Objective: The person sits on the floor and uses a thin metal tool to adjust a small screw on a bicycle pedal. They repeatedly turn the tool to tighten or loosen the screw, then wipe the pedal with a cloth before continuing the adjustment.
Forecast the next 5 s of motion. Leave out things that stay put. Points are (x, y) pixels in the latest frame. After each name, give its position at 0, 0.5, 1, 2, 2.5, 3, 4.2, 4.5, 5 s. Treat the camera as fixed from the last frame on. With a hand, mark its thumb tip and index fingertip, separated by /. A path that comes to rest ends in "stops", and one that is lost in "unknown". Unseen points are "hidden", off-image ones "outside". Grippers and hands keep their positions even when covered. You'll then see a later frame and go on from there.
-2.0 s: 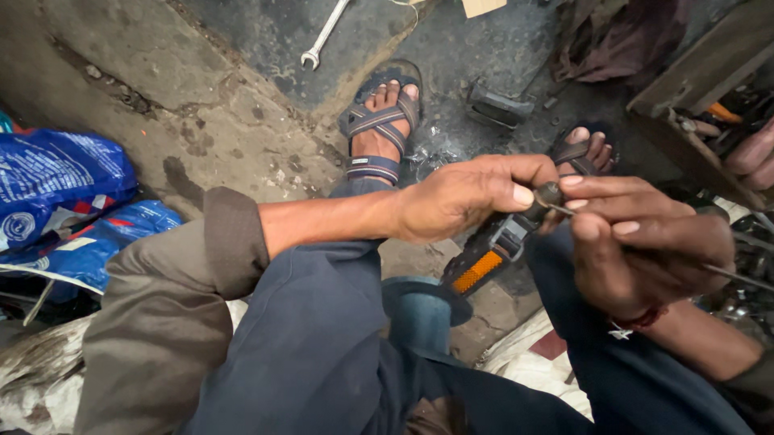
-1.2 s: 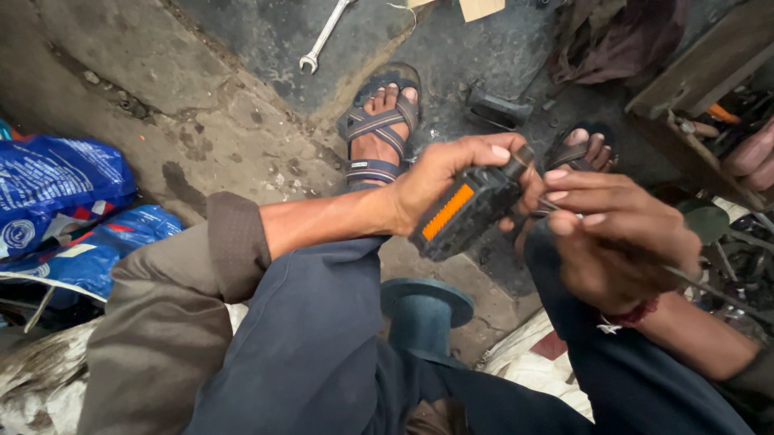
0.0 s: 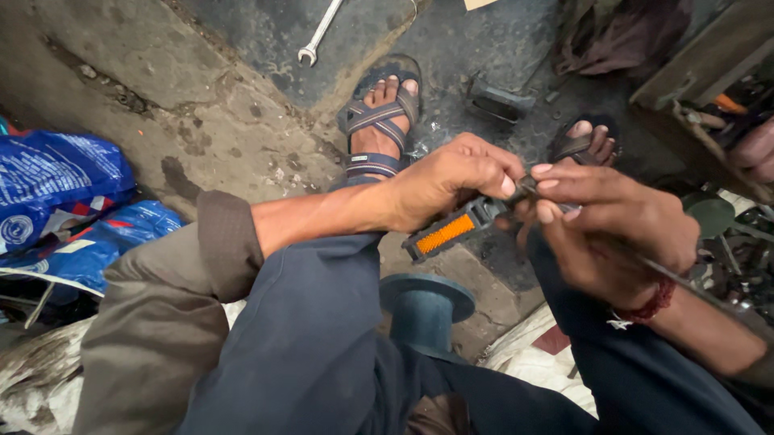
black bicycle pedal with orange reflector: (460, 222) (460, 228) (465, 229) (464, 225) (460, 230) (394, 190) (474, 217) (520, 185) (493, 344)
thin metal rod tool: (653, 266) (635, 267) (646, 260) (647, 280) (652, 301) hidden outside stops
dark maroon cloth rag: (622, 35) (622, 35) (622, 35) (622, 35) (622, 35) (622, 35) (763, 46) outside (549, 283)
left hand: (507, 185)/(526, 201) (508, 188)/(525, 204) (511, 193)/(526, 208) (508, 186)/(535, 213) (501, 188)/(541, 213) (403, 131)/(430, 153) (491, 177)/(517, 180) (579, 138)/(588, 136) (534, 318)/(531, 323)
right hand: (545, 204)/(570, 208) (539, 214)/(566, 223) (553, 214)/(595, 217) (566, 229)/(586, 224) (552, 237)/(548, 230) (507, 212)/(506, 200) outside outside (549, 328)/(548, 316)

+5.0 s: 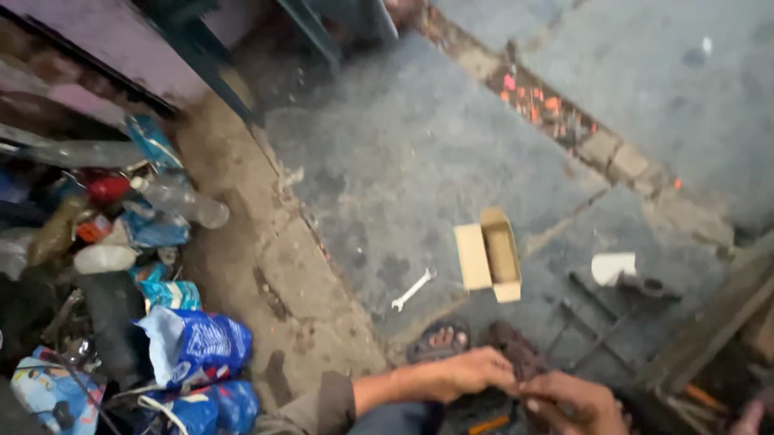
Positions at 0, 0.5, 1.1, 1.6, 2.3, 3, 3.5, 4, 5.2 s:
black bicycle pedal with orange reflector: (484, 414) outside (480, 408) (481, 377) (463, 304) (470, 291) (463, 302) (470, 308) (475, 285)
dark maroon cloth rag: (518, 353) (515, 390) (532, 401) (515, 310) (504, 226) (498, 218) (501, 216) (500, 213) (510, 207)
left hand: (515, 388)/(516, 394) outside outside (512, 379)/(513, 362) (478, 271)/(489, 266) (485, 279)/(490, 263) (482, 282)/(493, 274) (481, 285)/(495, 283) (491, 254)/(501, 253)
right hand: (529, 396)/(526, 385) outside outside (554, 326)/(558, 322) (506, 272)/(512, 267) (505, 272)/(506, 252) (508, 270)/(503, 258) (530, 255)/(523, 251) (513, 251)/(520, 248)

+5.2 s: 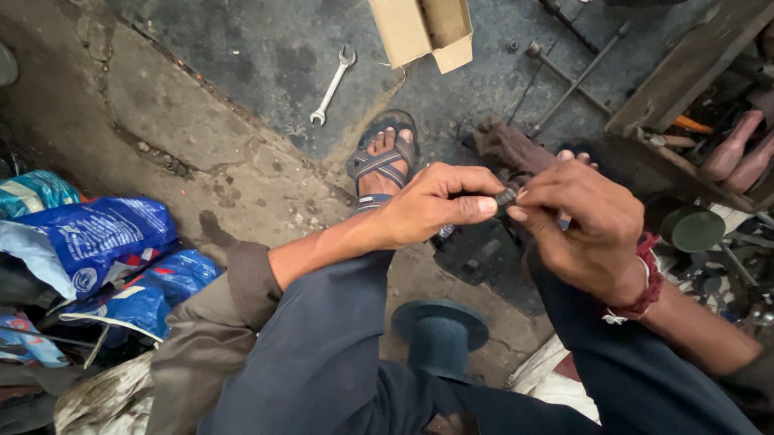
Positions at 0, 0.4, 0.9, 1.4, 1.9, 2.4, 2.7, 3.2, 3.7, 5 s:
black bicycle pedal with orange reflector: (474, 242) (472, 246) (470, 248) (462, 261) (461, 262) (463, 221) (453, 212) (456, 224) stops
dark maroon cloth rag: (516, 152) (522, 148) (510, 149) (505, 155) (506, 156) (544, 179) (543, 150) (542, 163) (514, 125) (530, 122)
left hand: (492, 207)/(503, 205) (488, 204)/(504, 201) (490, 210)/(500, 206) (489, 225)/(490, 229) (484, 217)/(492, 228) (465, 166)/(482, 182) (463, 166)/(474, 172) (468, 179)/(463, 179) (462, 170)/(461, 171) (459, 183)/(474, 177)
right hand: (517, 203)/(526, 200) (511, 206)/(519, 202) (509, 213)/(518, 195) (506, 229)/(502, 206) (511, 228)/(504, 205) (573, 182)/(572, 185) (563, 185)/(567, 167) (577, 179)/(568, 180) (590, 158)/(607, 126) (561, 138)/(561, 133)

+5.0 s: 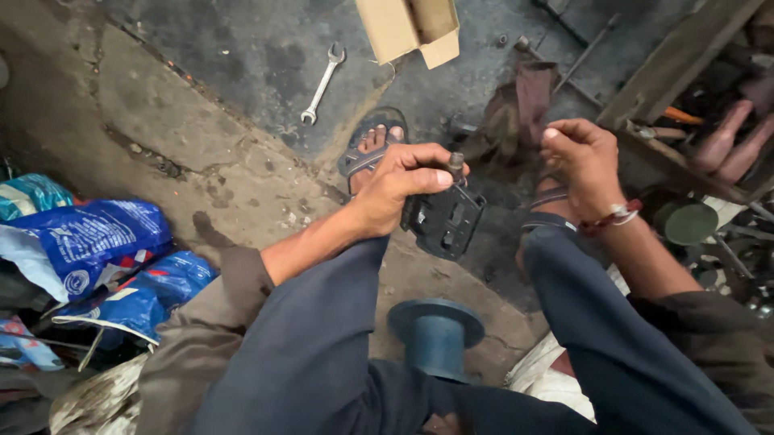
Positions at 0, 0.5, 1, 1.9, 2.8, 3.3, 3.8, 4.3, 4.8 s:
black bicycle pedal with orange reflector: (445, 219) (447, 230) (457, 219) (458, 199) (456, 255) (459, 234) (455, 239) (459, 231) (462, 237)
dark maroon cloth rag: (518, 118) (509, 121) (589, 143) (510, 157) (506, 169) (525, 142) (507, 152) (486, 148) (476, 148)
left hand: (446, 182)/(461, 176) (458, 202)/(466, 194) (471, 207)/(475, 186) (480, 199)/(474, 168) (476, 222)/(484, 209) (464, 196)/(482, 187) (462, 208)/(480, 197) (474, 214)/(485, 192) (476, 215)/(485, 198)
right hand: (549, 134)/(549, 129) (534, 99)/(541, 95) (557, 202)/(556, 189) (496, 182)/(501, 182) (509, 210)/(496, 212) (559, 165)/(568, 149) (509, 208)/(514, 196) (499, 209)/(507, 199) (492, 205)/(502, 198)

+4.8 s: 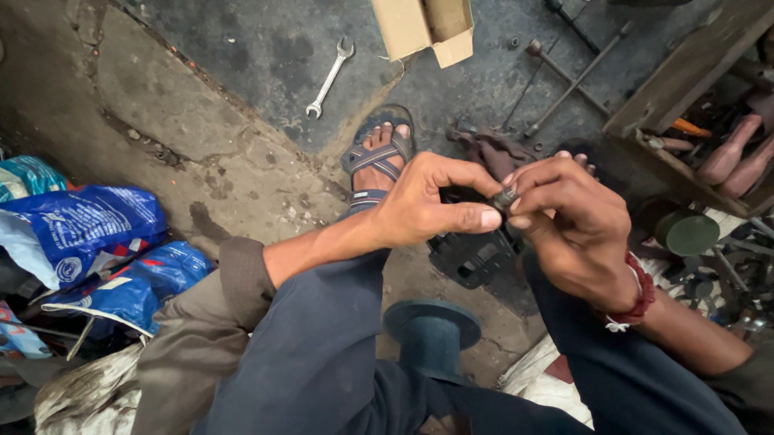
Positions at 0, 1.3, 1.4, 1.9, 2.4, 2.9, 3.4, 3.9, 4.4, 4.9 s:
black bicycle pedal with orange reflector: (474, 244) (469, 246) (465, 249) (463, 255) (457, 265) (455, 269) (457, 266) (464, 259) (467, 248) (458, 261)
dark maroon cloth rag: (496, 153) (492, 163) (492, 162) (494, 167) (500, 173) (529, 171) (511, 179) (528, 165) (520, 160) (499, 160)
left hand: (491, 223)/(500, 204) (489, 222)/(494, 205) (488, 223)/(492, 207) (486, 225)/(493, 219) (483, 233)/(487, 235) (476, 228)/(488, 231) (468, 217)/(491, 231) (483, 210)/(497, 220) (490, 209)/(494, 207) (481, 221)/(487, 225)
right hand: (508, 213)/(520, 207) (505, 209)/(508, 190) (504, 212)/(506, 191) (504, 218)/(504, 199) (508, 229)/(503, 206) (537, 214)/(521, 197) (520, 241)/(523, 231) (508, 220)/(517, 214) (508, 211)/(510, 204) (501, 223)/(498, 214)

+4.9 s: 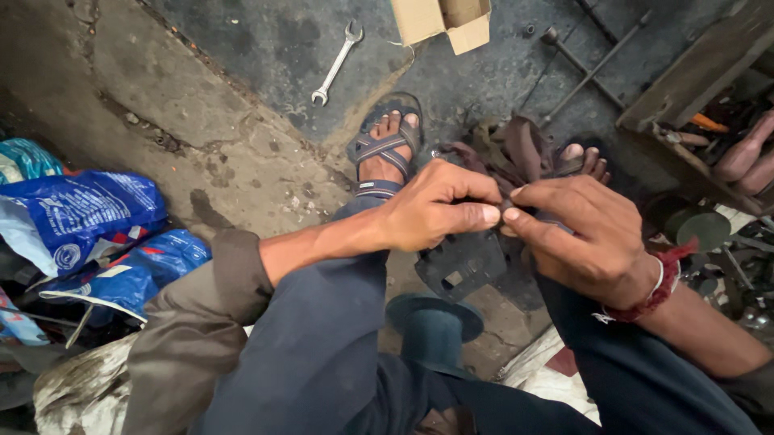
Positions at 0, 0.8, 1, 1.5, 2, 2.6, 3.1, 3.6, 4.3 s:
dark maroon cloth rag: (514, 151) (530, 157) (534, 162) (533, 174) (534, 179) (535, 191) (531, 158) (517, 154) (521, 150)
left hand: (492, 214)/(497, 218) (494, 206)/(502, 204) (493, 212)/(503, 214) (488, 220)/(508, 224) (492, 220)/(509, 234) (473, 197)/(495, 212) (471, 227)/(498, 228) (475, 212)/(499, 217) (493, 219)/(509, 218)
right hand: (512, 217)/(511, 208) (523, 218)/(512, 198) (526, 227)/(516, 212) (534, 231)/(527, 225) (524, 243)/(521, 231) (567, 210)/(583, 202) (540, 226)/(546, 211) (524, 219)/(537, 211) (512, 218)/(518, 214)

